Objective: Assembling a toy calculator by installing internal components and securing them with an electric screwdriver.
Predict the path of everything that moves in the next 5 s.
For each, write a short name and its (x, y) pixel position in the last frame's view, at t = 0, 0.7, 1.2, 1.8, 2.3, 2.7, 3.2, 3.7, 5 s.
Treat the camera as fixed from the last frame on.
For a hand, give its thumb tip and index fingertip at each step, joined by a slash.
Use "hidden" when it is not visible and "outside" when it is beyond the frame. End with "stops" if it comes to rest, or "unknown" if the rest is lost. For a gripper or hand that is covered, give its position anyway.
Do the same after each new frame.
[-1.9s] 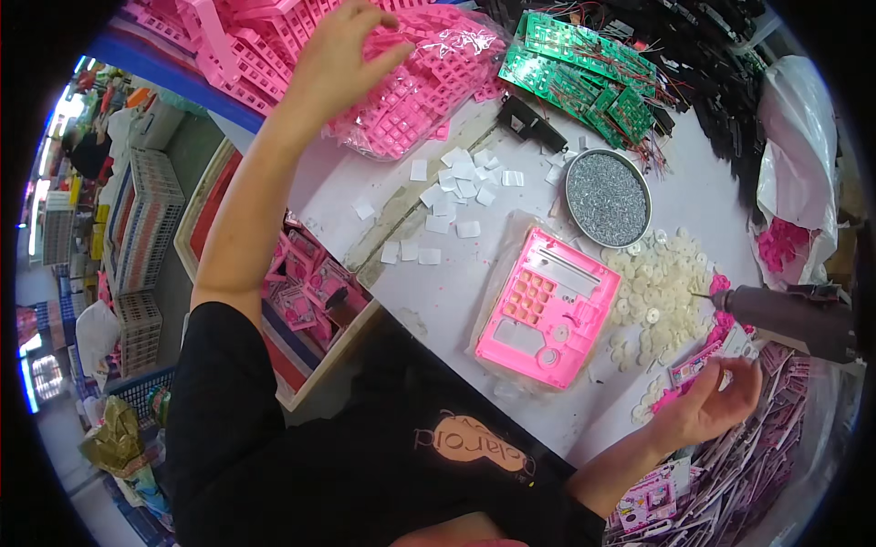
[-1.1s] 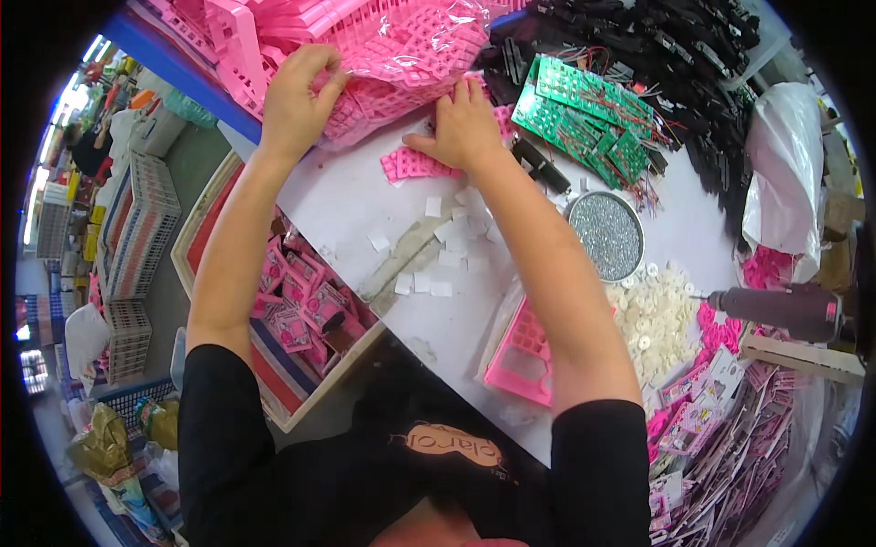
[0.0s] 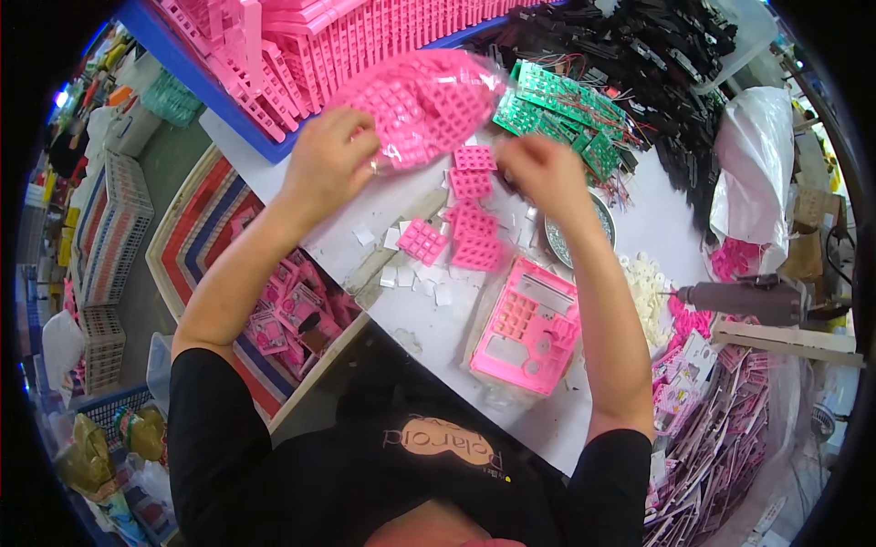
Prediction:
clear plastic bag of pink keypads: (422, 107) (372, 133) (361, 150) (378, 153) (380, 155) (385, 156) (385, 156) (380, 162) (387, 174)
left hand: (367, 161)/(367, 144) (400, 49)/(406, 25) (415, 73)/(414, 72) (459, 76)/(452, 79) (469, 73)/(448, 80) (473, 83)/(462, 94) (473, 77)/(468, 86) (466, 79)/(464, 88) (480, 83)/(450, 98)
right hand: (486, 161)/(496, 151) (452, 54)/(455, 35) (445, 77)/(454, 77) (474, 78)/(479, 79) (471, 79)/(481, 84) (486, 91)/(496, 91) (479, 85)/(490, 98) (472, 83)/(477, 84) (457, 157)/(468, 162)

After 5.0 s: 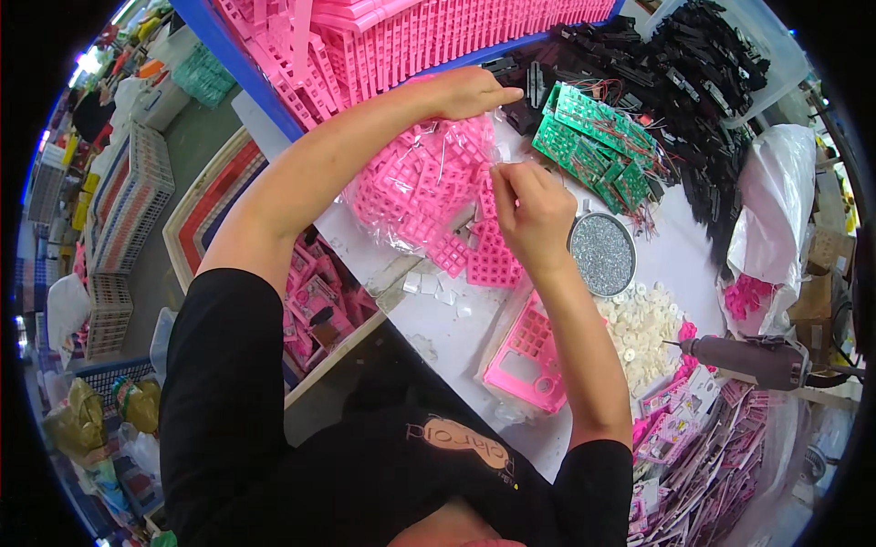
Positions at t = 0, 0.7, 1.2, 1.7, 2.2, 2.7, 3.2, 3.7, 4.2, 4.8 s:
clear plastic bag of pink keypads: (422, 181) (423, 174) (428, 147) (428, 145) (432, 148) (423, 137) (424, 138) (433, 145) (420, 156) (424, 152)
left hand: (521, 99)/(489, 110) (514, 90)/(489, 94) (457, 234)/(471, 162) (440, 196)/(448, 151) (353, 137)/(362, 138) (337, 136)/(335, 152) (350, 143)/(351, 149) (357, 153)/(338, 147) (391, 236)/(387, 256) (389, 241)/(380, 232)
right hand: (494, 172)/(505, 178) (513, 122)/(517, 128) (495, 155)/(497, 165) (528, 101)/(514, 114) (500, 97)/(502, 74) (398, 196)/(401, 163) (399, 193)/(405, 156) (376, 149)/(342, 108) (364, 108)/(375, 105) (514, 156)/(519, 117)

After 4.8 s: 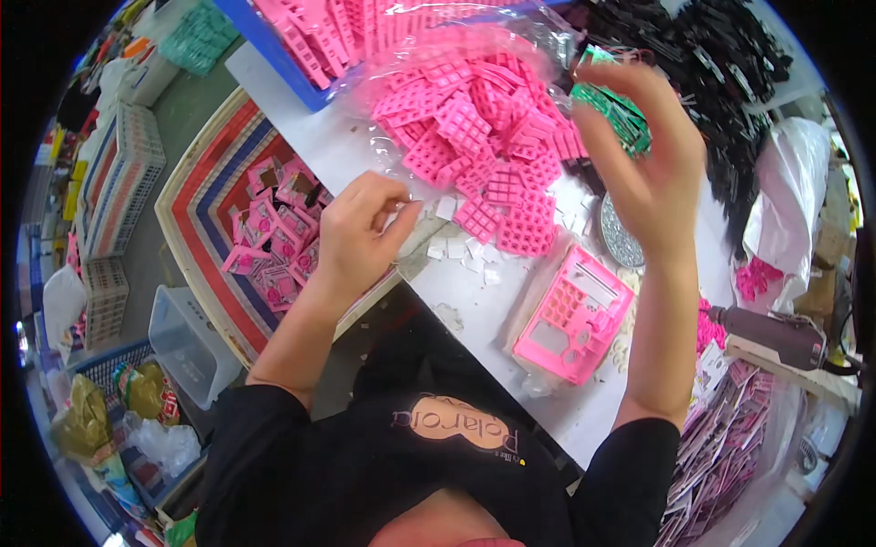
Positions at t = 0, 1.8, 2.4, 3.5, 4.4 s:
clear plastic bag of pink keypads: (452, 107) (535, 127) stops
green and brown circuit board with wires: hidden hidden hidden (686, 119) (685, 169)
left hand: (412, 203)/(402, 194) (496, 289)/(533, 244) (551, 265)/(585, 239) (676, 101)/(666, 90) (679, 138)/(677, 141)
right hand: (571, 119)/(582, 78) (567, 311)/(577, 294) (503, 369)/(541, 299) (507, 363)/(543, 301) (601, 281)/(599, 270)

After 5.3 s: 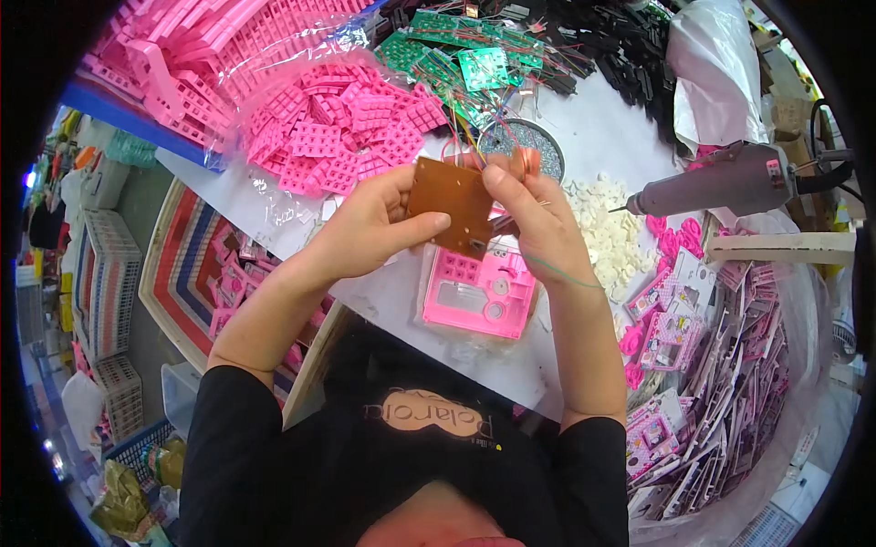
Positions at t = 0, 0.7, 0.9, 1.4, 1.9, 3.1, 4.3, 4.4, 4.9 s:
green and brown circuit board with wires: (450, 206) (417, 199) (411, 198) (442, 263) (434, 361) (469, 260) stops
gray electric screwdriver: (719, 185) (719, 185) (719, 185) (719, 185) (719, 185) (719, 185) (719, 185) (719, 185) (639, 241)
left hand: (440, 220)/(450, 181) (397, 193)/(443, 179) (386, 197)/(433, 176) (425, 276)/(447, 247) (409, 375)/(419, 351) (406, 309)/(411, 268) (514, 151)/(512, 152) (520, 147)/(514, 147) (492, 267)/(493, 263)
right hand: (499, 167)/(466, 169) (500, 194)/(481, 206) (501, 193)/(482, 192) (605, 432)/(623, 374) (544, 426)/(534, 373) (477, 261)/(480, 227) (477, 311)/(471, 270) (583, 277)/(595, 244) (597, 249)/(611, 186)

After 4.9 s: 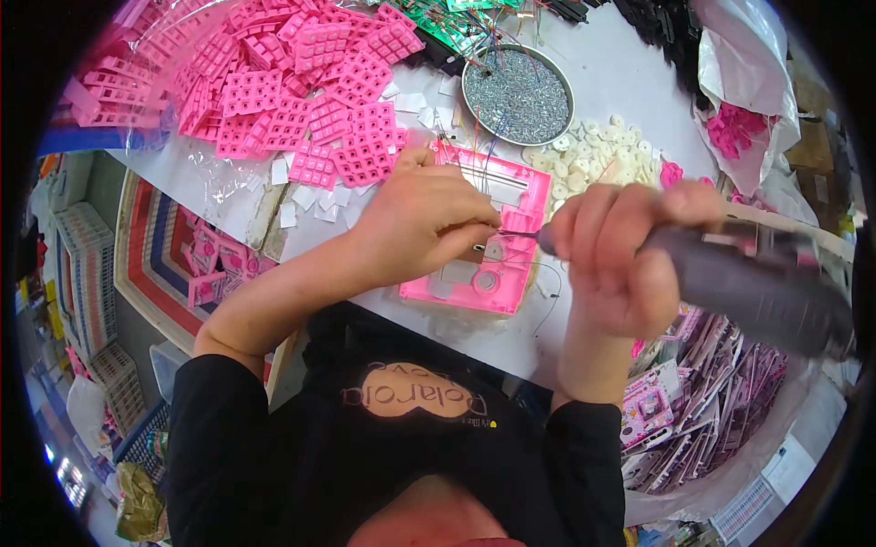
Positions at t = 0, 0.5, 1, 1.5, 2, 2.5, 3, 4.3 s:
gray electric screwdriver: (712, 273) (711, 286) (707, 266) (653, 231) (617, 239) (653, 330) (648, 325) (613, 312)
left hand: (483, 232)/(485, 228) (517, 168)/(514, 155) (520, 89)/(523, 86) (513, 96)/(504, 90) (438, 257)/(442, 254) (446, 267)/(462, 261) (439, 265)/(452, 259) (433, 267)/(424, 253)
right hand: (650, 267)/(674, 169) (649, 271)/(671, 201) (644, 238)/(660, 172) (539, 198)/(558, 159) (485, 201)/(515, 187) (564, 377)/(577, 286) (542, 334)/(561, 265) (485, 323)/(498, 256)

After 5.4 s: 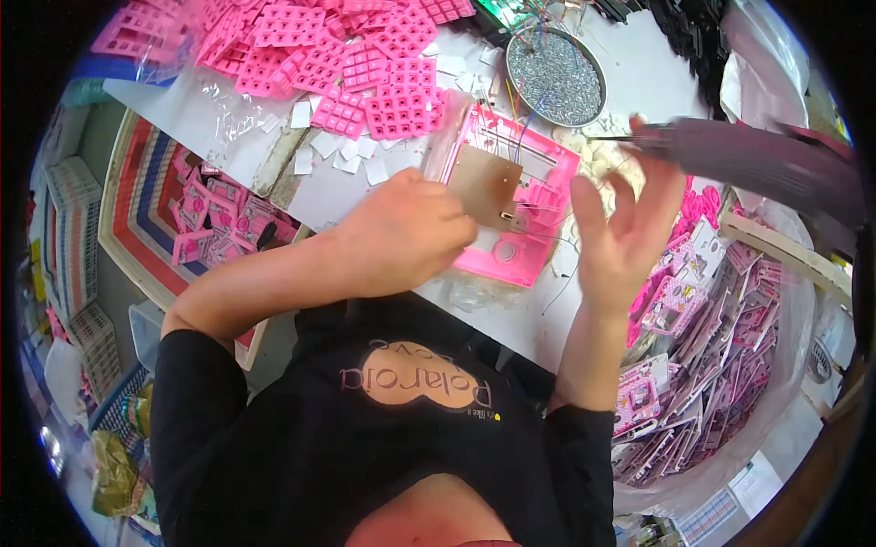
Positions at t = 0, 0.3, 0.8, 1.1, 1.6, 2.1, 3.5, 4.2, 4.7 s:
gray electric screwdriver: (753, 157) (767, 183) stops
left hand: (453, 257)/(456, 240) (442, 221)/(447, 208) (444, 240)/(446, 233) (442, 241)/(442, 236) (433, 239)/(436, 233) (453, 241)/(454, 239) (448, 256)/(450, 245) (433, 237)/(431, 229) (445, 253)/(446, 247)
right hand: (574, 172)/(651, 116) (467, 222)/(463, 202) (467, 224)/(467, 214) (469, 230)/(468, 216) (469, 230)/(473, 215) (471, 248)/(476, 232) (470, 254)/(471, 240) (463, 259)/(467, 254) (464, 256)/(477, 247)

